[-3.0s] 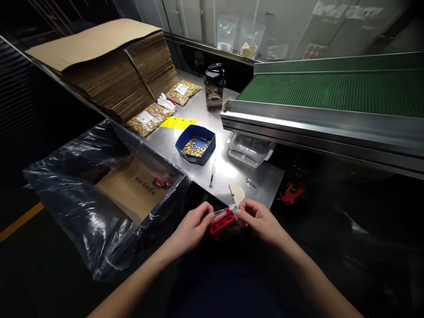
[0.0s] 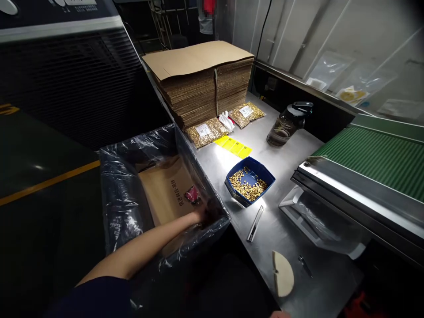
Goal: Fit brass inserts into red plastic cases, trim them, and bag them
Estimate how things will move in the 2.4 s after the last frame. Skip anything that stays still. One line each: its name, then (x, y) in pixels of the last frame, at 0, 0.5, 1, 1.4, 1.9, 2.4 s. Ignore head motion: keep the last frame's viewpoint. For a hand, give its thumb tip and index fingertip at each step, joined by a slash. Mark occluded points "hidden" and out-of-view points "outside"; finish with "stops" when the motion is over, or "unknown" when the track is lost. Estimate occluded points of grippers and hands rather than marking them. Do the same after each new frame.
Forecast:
red case in clear bag: (192, 195) (199, 205) (199, 202) (203, 198) hidden hidden
left hand: (214, 212)/(213, 207) (202, 201)/(201, 198) (200, 203)/(198, 200) (191, 225)/(194, 223) (248, 176)/(245, 175) (248, 174)/(244, 170)

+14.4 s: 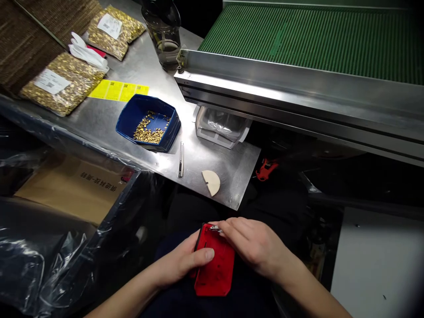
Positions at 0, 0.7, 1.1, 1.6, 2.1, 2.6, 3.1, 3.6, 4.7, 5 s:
red plastic case with black trim: (215, 261) (212, 248) (213, 248) (211, 251) (205, 246) (205, 226) (222, 212) (184, 227) (203, 219) (205, 215)
small metal nail clippers: (216, 230) (212, 234) (212, 234) (224, 159) (225, 175) stops
left hand: (214, 252)/(224, 232) (217, 261)/(221, 216) (218, 261)/(223, 217) (203, 253)/(217, 217) (193, 250)/(210, 212) (197, 197)/(209, 202) (195, 198)/(203, 191) (187, 225)/(185, 200) (198, 198)/(206, 195) (198, 197)/(210, 200)
right hand: (229, 239)/(218, 228) (218, 243)/(211, 238) (219, 241)/(209, 241) (226, 164)/(226, 159) (231, 181)/(234, 173) (209, 246)/(203, 242) (233, 217)/(220, 211) (196, 183)/(198, 182) (207, 196)/(200, 215) (204, 225)/(199, 215)

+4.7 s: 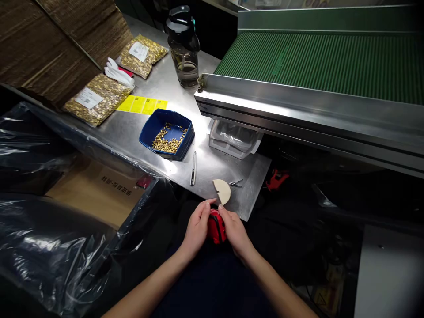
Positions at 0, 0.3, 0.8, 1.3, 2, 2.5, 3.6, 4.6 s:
red plastic case with black trim: (216, 227) (218, 223) (225, 227) (216, 223) (214, 228) (212, 224) (211, 235) (191, 260)
left hand: (212, 205)/(219, 203) (212, 205)/(222, 208) (221, 214)/(227, 204) (211, 203)/(217, 201) (217, 220)/(223, 212) (205, 204)/(214, 208) (200, 204)/(219, 208) (189, 245)/(206, 232)
right hand: (220, 204)/(213, 222) (219, 233)/(213, 222) (225, 224)/(221, 227) (217, 245)/(216, 233) (214, 223)/(212, 228) (207, 242)/(207, 231) (227, 224)/(215, 215) unknown

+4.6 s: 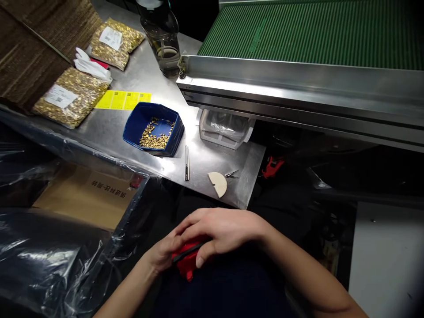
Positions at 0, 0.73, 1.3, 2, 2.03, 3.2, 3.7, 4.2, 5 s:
red plastic case with black trim: (188, 257) (181, 256) (199, 256) (204, 267) (204, 266) (195, 266) (192, 267) (194, 263) (194, 253)
cream half-round felt pad: (218, 184) (210, 192) (236, 259) (219, 271) (214, 268) (213, 270) (216, 263) (208, 250) (200, 171)
left hand: (184, 243)/(202, 227) (164, 252)/(181, 228) (194, 218)/(205, 227) (202, 225)/(211, 236) (202, 225)/(211, 236) (197, 227)/(206, 239) (193, 227)/(202, 238) (195, 227)/(202, 236) (189, 216)/(201, 225)

